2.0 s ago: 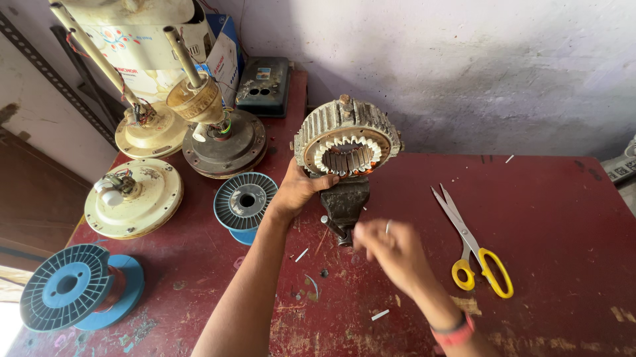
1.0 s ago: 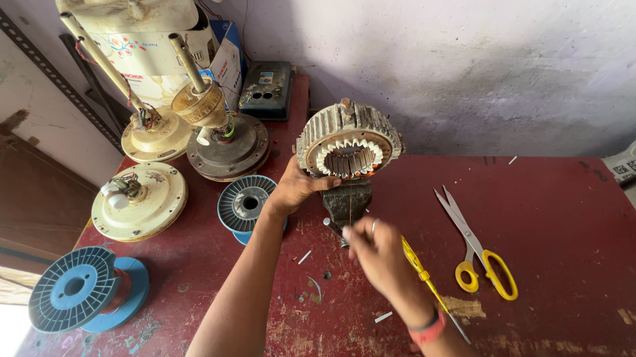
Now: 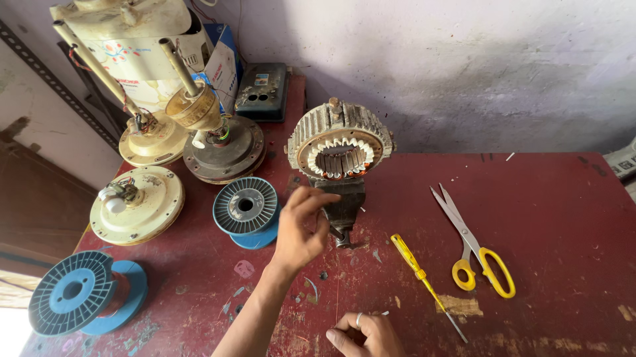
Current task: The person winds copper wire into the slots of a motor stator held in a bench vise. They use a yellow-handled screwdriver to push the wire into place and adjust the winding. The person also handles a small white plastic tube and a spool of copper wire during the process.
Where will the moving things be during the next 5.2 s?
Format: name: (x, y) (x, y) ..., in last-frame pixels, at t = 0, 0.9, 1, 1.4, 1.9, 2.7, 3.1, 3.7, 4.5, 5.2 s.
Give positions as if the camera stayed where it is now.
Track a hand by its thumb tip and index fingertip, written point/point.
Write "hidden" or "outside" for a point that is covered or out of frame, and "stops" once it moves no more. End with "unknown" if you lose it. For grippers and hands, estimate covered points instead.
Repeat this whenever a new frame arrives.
thin copper wire strand: (338, 253) (343, 204) (346, 200) (342, 186) (346, 180) (344, 182) (341, 181) (345, 179) (341, 168) (347, 177)
left hand: (314, 223)/(329, 202) (334, 198)/(333, 192) (332, 194)/(329, 188) (280, 167)/(286, 168) (285, 112)/(326, 132) (292, 124)/(316, 127) (290, 144)/(311, 145) (326, 180)/(315, 144) (329, 184)/(326, 149) (327, 183)/(323, 149)
right hand: (332, 335)/(339, 343) (366, 223)/(360, 235) (369, 210)/(363, 220) (354, 193)/(349, 208) (351, 191)/(347, 207) (344, 193)/(341, 209) (342, 195)/(338, 209) (346, 189)/(342, 203) (340, 171)/(338, 189) (346, 182)/(343, 197)

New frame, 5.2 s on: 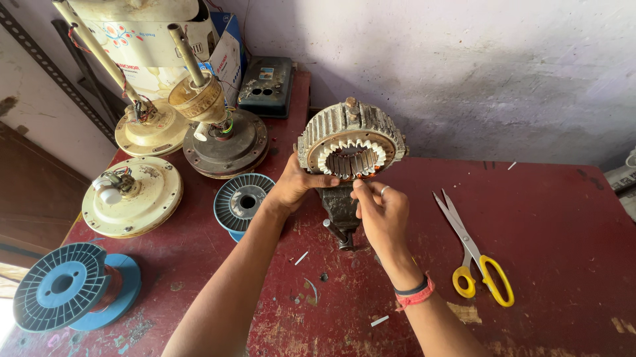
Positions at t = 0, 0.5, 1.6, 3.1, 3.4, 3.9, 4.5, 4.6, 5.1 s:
thin copper wire strand: (358, 178) (359, 179) (353, 204) (353, 185) (348, 185) hidden hidden hidden hidden
right hand: (357, 182)/(353, 198) (358, 188)/(352, 202) (350, 221)/(348, 236) (349, 176)/(358, 142) (350, 179)/(353, 150) (349, 181)/(348, 152) (353, 181)/(351, 151) (352, 182)/(350, 153) (403, 197)/(414, 175)

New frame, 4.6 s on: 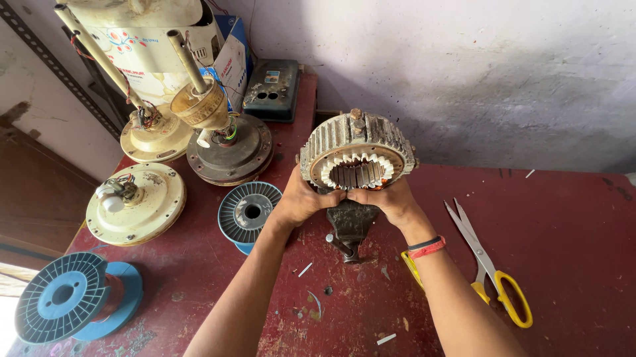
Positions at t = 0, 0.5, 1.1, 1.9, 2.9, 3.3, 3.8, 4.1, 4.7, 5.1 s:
yellow-handled screwdriver: (414, 272) (414, 272) (438, 284) (414, 231) (377, 249) (411, 243) (382, 230) (358, 218) (376, 260) (395, 265)
right hand: (354, 195)/(353, 164) (408, 212)/(420, 187) (428, 292)/(429, 288) (388, 211)/(386, 208) (356, 228)/(357, 223) (385, 228)/(385, 217) (361, 217)/(362, 208) (343, 215)/(352, 209) (364, 236)/(367, 234) (375, 234)/(377, 230)

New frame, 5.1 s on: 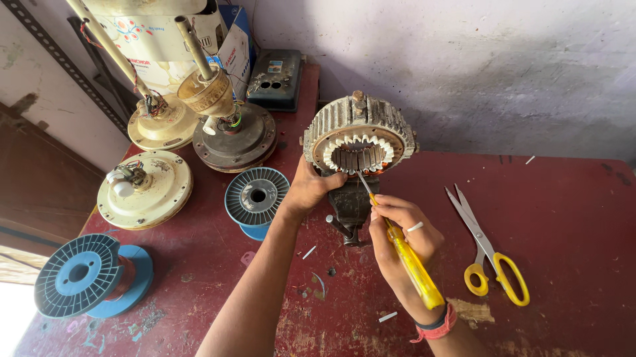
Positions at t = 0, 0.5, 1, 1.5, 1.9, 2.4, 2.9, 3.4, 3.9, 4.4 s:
yellow-handled screwdriver: (396, 236) (380, 235) (369, 235) (366, 223) (366, 224) (393, 243) (366, 238) (349, 227) (342, 225) (343, 217)
right hand: (377, 211)/(379, 208) (367, 212)/(369, 212) (356, 212)/(359, 209) (358, 198)/(362, 199) (357, 199)/(360, 198) (370, 225)/(377, 217) (350, 213)/(358, 214) (340, 201)/(344, 203) (333, 197)/(338, 196) (334, 189)/(338, 193)

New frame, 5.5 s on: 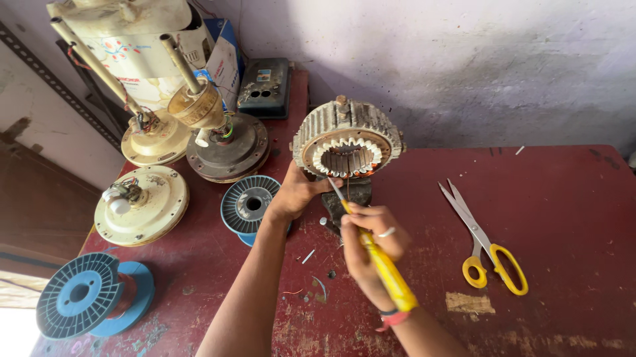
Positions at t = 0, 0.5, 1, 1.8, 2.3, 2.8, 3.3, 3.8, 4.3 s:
yellow-handled screwdriver: (368, 242) (387, 215) (380, 226) (393, 227) (383, 234) (358, 235) (356, 232) (356, 223) (358, 223)
right hand: (346, 213)/(352, 217) (364, 195)/(370, 194) (359, 201)/(366, 207) (373, 205)/(375, 205) (364, 211)/(370, 214) (345, 214)/(351, 216) (347, 207)/(352, 211) (337, 198)/(349, 201) (345, 195)/(353, 204)

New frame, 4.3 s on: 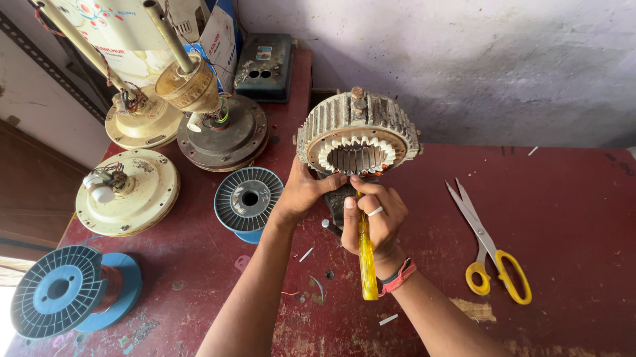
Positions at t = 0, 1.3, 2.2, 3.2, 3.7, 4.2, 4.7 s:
yellow-handled screwdriver: (365, 228) (389, 240) (342, 238) (424, 283) (429, 266) (409, 287) (410, 300)
thin copper wire strand: (356, 204) (356, 204) (356, 204) (356, 204) (356, 204) (340, 251) (345, 240)
left hand: (345, 178)/(340, 144) (342, 176)/(339, 139) (346, 177)/(339, 142) (349, 179)/(337, 137) (332, 212)/(304, 177) (320, 302)/(320, 286) (299, 329)/(301, 303)
right hand: (351, 197)/(360, 207) (367, 210)/(360, 204) (330, 214)/(335, 205) (404, 271)/(400, 267) (414, 259)/(426, 257) (390, 256)/(404, 259) (318, 322)/(313, 295)

